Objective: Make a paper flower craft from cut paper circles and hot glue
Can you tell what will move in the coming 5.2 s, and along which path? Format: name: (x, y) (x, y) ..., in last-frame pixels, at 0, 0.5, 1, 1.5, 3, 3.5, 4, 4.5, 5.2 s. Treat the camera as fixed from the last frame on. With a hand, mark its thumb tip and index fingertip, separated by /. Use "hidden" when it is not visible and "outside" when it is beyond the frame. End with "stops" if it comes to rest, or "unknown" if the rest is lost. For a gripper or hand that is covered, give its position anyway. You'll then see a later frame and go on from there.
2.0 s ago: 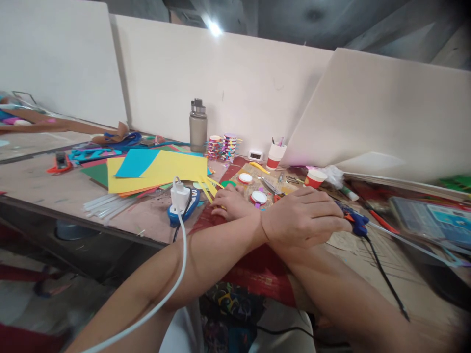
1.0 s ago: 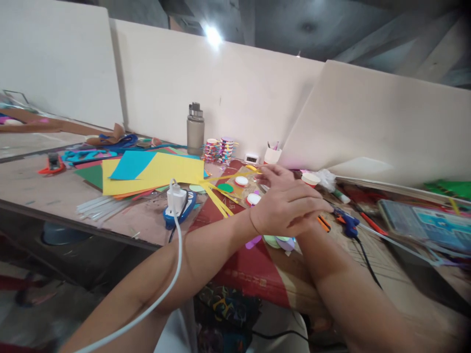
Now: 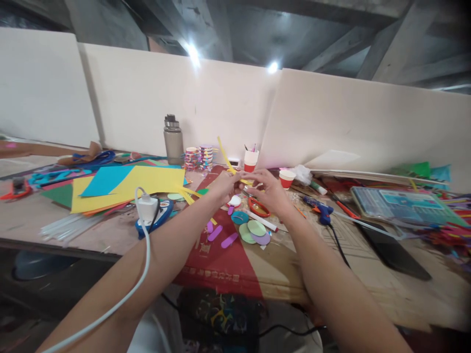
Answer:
yellow paper strip: (230, 169) (228, 174) (241, 171) (253, 189) (257, 181) (257, 179) (257, 178) stops
left hand: (248, 170)/(249, 175) (230, 166)/(238, 168) (245, 174)/(248, 180) (259, 177)/(261, 192) (260, 180)/(258, 189) (259, 177)/(261, 187) (261, 177)/(260, 187) (262, 177)/(257, 190) (259, 175)/(255, 190)
right hand: (248, 189)/(242, 179) (242, 191)/(239, 192) (246, 184)/(251, 186) (254, 176)/(260, 181) (258, 176)/(257, 177) stops

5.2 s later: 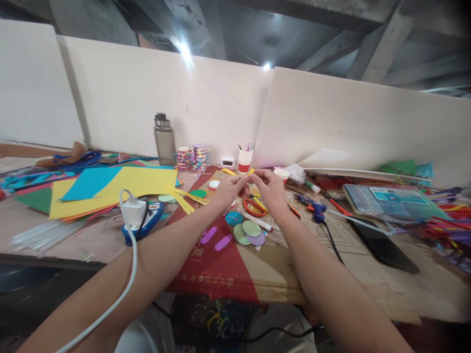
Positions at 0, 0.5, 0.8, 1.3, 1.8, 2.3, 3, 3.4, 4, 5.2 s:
yellow paper strip: (250, 175) (251, 176) (251, 176) (251, 179) (251, 178) (249, 177) (242, 174) (237, 174) (237, 177) (234, 178)
left hand: (252, 175)/(249, 190) (256, 179)/(252, 189) (256, 179)/(251, 191) (257, 181)/(253, 193) (258, 181)/(253, 193) (254, 181)/(250, 192) (241, 172)/(236, 174) (242, 169)/(233, 173) (237, 166)/(234, 168) (225, 158)/(231, 167)
right hand: (251, 174)/(251, 175) (254, 174)/(252, 177) (254, 173)/(252, 178) (253, 175)/(253, 177) (254, 173)/(253, 177) (253, 175)/(253, 176) (253, 177)/(254, 180) (243, 188)/(245, 192) (241, 191)/(243, 194) (241, 194)/(243, 196)

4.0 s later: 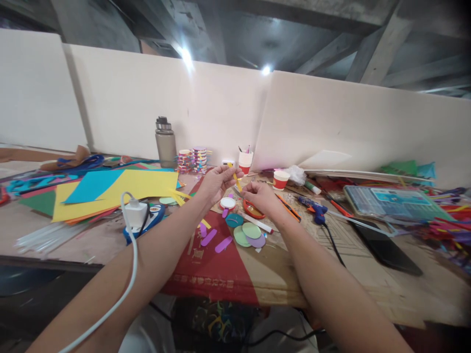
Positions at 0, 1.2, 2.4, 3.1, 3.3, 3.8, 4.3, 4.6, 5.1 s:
yellow paper strip: (237, 179) (234, 180) (238, 176) (250, 183) (251, 186) (249, 187) (249, 191) stops
left hand: (237, 168)/(234, 170) (225, 160)/(231, 169) (241, 175)/(241, 178) (257, 186)/(254, 190) (257, 185)/(253, 190) (255, 186)/(253, 192) (251, 188)/(252, 194) (253, 187)/(250, 195) (251, 189)/(249, 198)
right hand: (241, 193)/(243, 196) (241, 196)/(243, 198) (252, 176)/(249, 179) (252, 178)/(251, 183) (252, 178)/(250, 182) (251, 180)/(250, 185) (249, 181)/(249, 187) stops

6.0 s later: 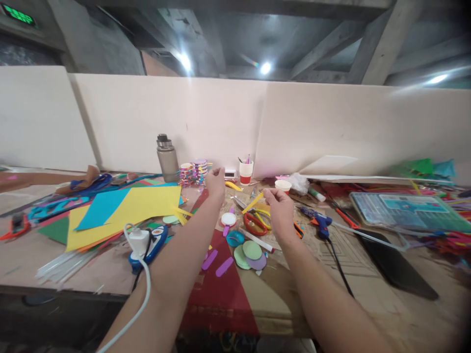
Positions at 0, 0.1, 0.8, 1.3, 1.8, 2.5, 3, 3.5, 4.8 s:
yellow paper strip: (254, 202) (253, 202) (246, 207) (244, 208) (241, 212) (241, 213) (239, 214) stops
purple paper flower craft: (201, 163) (201, 163) (201, 159) (202, 156) (203, 153) (198, 153) (199, 153) (197, 156) (201, 162)
right hand: (265, 190)/(264, 194) (264, 190)/(263, 194) (253, 194)/(253, 200) (251, 194)/(252, 202) (249, 196)/(250, 203) (248, 198)/(249, 204) (245, 199)/(247, 206) stops

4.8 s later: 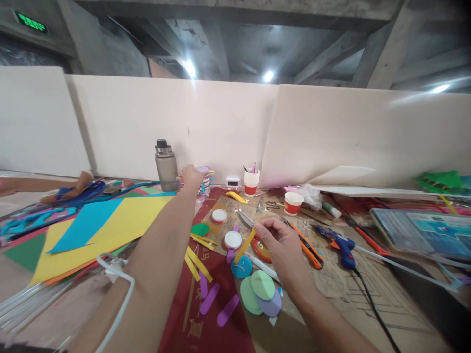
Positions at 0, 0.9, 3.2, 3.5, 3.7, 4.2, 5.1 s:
yellow paper strip: (246, 244) (266, 231) (226, 210) (222, 204) (224, 205) (226, 204) (228, 210)
red and yellow scissors: (258, 243) (258, 243) (265, 234) (263, 248) (262, 251) (261, 252) (261, 256)
left hand: (208, 172)/(197, 170) (271, 199)/(277, 216) (229, 201)/(232, 202) (223, 197)/(227, 199) (224, 198)/(227, 201) (226, 198)/(228, 201) (233, 203)/(231, 207)
right hand: (255, 223)/(256, 231) (275, 211)/(274, 215) (251, 231)/(257, 229) (250, 243)/(262, 250) (249, 248)/(263, 256) (250, 248)/(263, 256) (250, 245)/(263, 264)

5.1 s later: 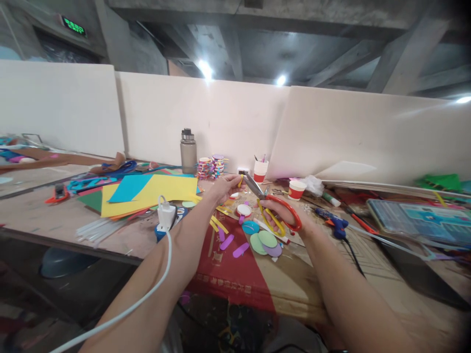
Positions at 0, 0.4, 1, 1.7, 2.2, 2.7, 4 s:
yellow paper strip: (241, 182) (241, 183) (247, 183) (249, 190) (253, 198) (254, 196) (267, 185)
red and yellow scissors: (268, 200) (267, 200) (269, 198) (266, 210) (268, 220) stops
left hand: (245, 177)/(243, 181) (244, 179)/(243, 183) (246, 178)/(244, 182) (252, 176)/(254, 178) unknown
right hand: (259, 202)/(268, 218) (259, 202)/(268, 218) (261, 197)/(261, 207) (268, 215)/(268, 211) (262, 200)/(252, 193) (256, 199)/(252, 200) (266, 191)/(268, 193)

